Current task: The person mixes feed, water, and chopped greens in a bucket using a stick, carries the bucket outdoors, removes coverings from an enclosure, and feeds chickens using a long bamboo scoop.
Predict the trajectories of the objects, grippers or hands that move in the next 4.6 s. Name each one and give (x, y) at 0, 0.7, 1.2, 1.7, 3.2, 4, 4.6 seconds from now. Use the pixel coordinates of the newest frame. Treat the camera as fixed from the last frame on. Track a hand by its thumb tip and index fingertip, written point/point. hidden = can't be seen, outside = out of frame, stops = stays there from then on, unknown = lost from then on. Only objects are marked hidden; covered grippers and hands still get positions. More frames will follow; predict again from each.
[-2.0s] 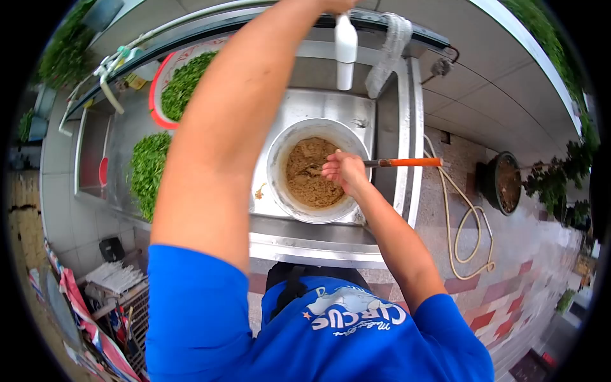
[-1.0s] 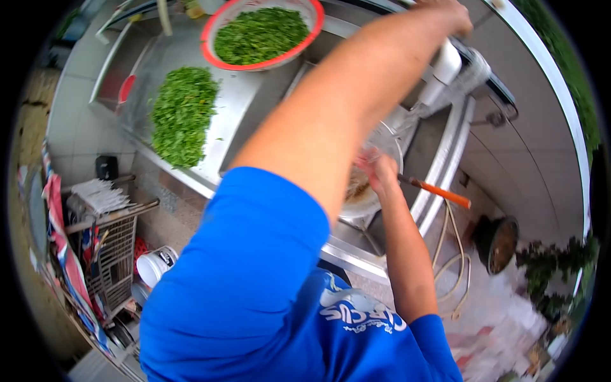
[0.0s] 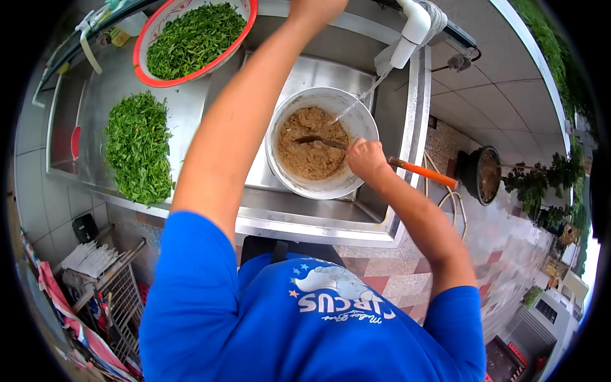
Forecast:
white plastic bucket: (322, 143) (295, 135) (295, 131) (307, 132) (298, 131) (307, 133) (303, 134)
orange-handled stirring stick: (390, 160) (315, 154) (274, 138) (266, 117) (290, 141) (351, 117) (276, 145)
left hand: outside (273, 113)/(266, 108) (273, 112)/(267, 107) (275, 114)/(268, 112) stops
right hand: (359, 155)/(362, 152) (351, 163)/(351, 162) (352, 166)/(357, 169) (328, 145)/(331, 144) (358, 165)/(359, 163) (373, 129)/(375, 124) (334, 166)/(327, 150)

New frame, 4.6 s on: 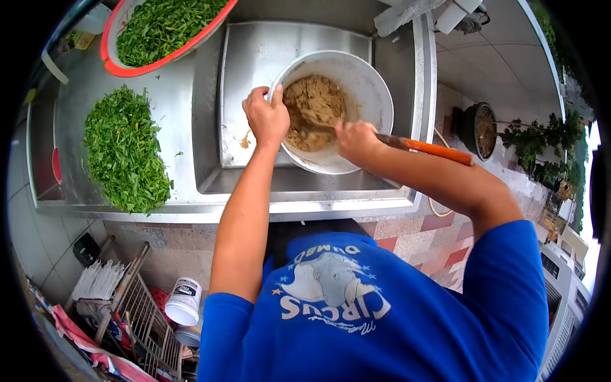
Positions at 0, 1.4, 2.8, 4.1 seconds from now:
orange-handled stirring stick: (390, 140) (399, 121) (381, 150) (423, 111)
right hand: (354, 142)/(343, 124) (367, 123)/(365, 115) (364, 142)/(364, 154) (390, 122)/(388, 120)

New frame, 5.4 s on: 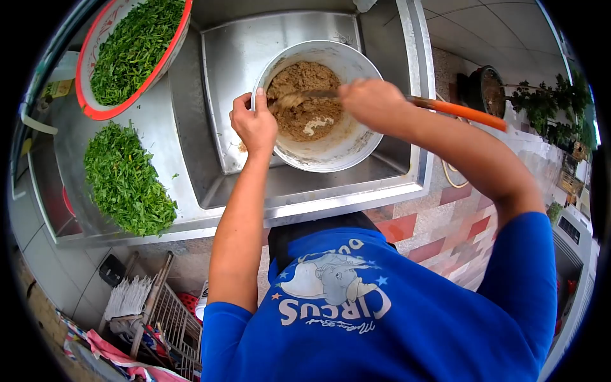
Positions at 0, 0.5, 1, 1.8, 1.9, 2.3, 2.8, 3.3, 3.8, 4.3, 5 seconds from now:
orange-handled stirring stick: (406, 99) (431, 97) (394, 123) (386, 88) (364, 115) (433, 100) (342, 126) (394, 93) (349, 109) (421, 89) (392, 127)
right hand: (356, 108)/(357, 108) (386, 120)/(380, 111) (371, 142)/(366, 136) (339, 109)/(334, 105) (332, 129)/(325, 124) (391, 120)/(389, 116) (354, 129)/(355, 127) (404, 99)/(408, 99) (313, 128)/(309, 122) (378, 106)/(375, 99) (353, 142)/(350, 135)

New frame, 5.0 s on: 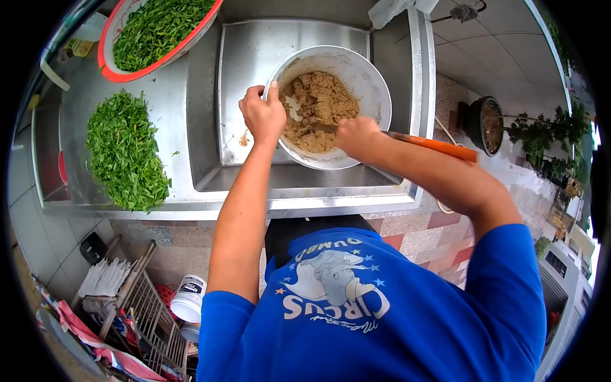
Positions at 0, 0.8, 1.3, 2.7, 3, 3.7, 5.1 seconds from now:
white plastic bucket: (327, 107) (329, 107) (328, 107) hidden (329, 107) (329, 108) (263, 117)
orange-handled stirring stick: (391, 135) (422, 135) (346, 115) (374, 122) stops
left hand: (275, 85)/(264, 91) (276, 84)/(263, 89) (273, 107)/(256, 110) unknown
right hand: (354, 144)/(351, 138) (372, 129)/(371, 128) (363, 120)/(365, 117) unknown

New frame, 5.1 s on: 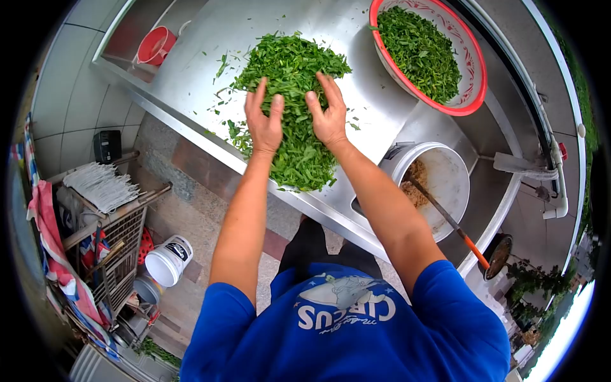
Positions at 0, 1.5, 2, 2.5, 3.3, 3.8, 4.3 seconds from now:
pile of chopped greens: (291, 107) (285, 108) (285, 108) (285, 108) (289, 77) (291, 90) (286, 93)
left hand: (285, 98)/(265, 80) (438, 185)/(420, 173) (426, 204)/(423, 197) (312, 164)/(276, 153) (276, 86)/(252, 75) (272, 60)/(265, 46) (280, 69)/(286, 74)
right hand: (305, 95)/(320, 74) (450, 189)/(447, 187) (442, 192)/(442, 186) (353, 206)/(378, 169) (300, 108)/(304, 68) (299, 61)/(308, 43) (294, 69)/(295, 66)

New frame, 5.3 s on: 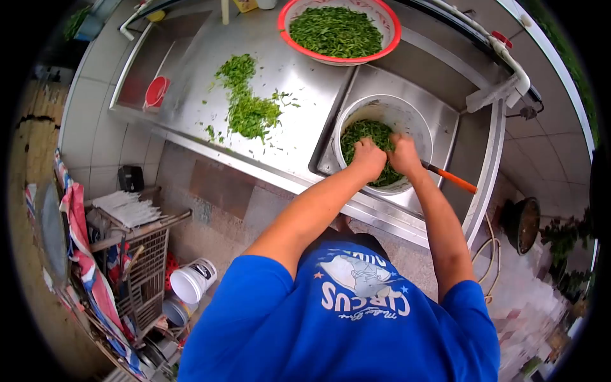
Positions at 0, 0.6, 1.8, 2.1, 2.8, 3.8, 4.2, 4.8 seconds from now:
pile of chopped greens: (248, 100) (248, 100) (241, 76) (247, 78) (254, 113) (372, 144) stops
left hand: (380, 164)/(378, 150) (271, 99)/(268, 96) (215, 66)/(204, 62) (226, 59)/(228, 49) (235, 90)/(241, 87) (283, 130)/(248, 127) (249, 101)/(225, 101) (213, 95)/(198, 84)
right hand: (396, 141)/(398, 139) (308, 134)/(325, 110) (239, 83)/(244, 52) (238, 64)/(244, 49) (242, 89)/(242, 88) (333, 132)/(337, 121) (263, 122)/(267, 99) (265, 93)/(280, 71)

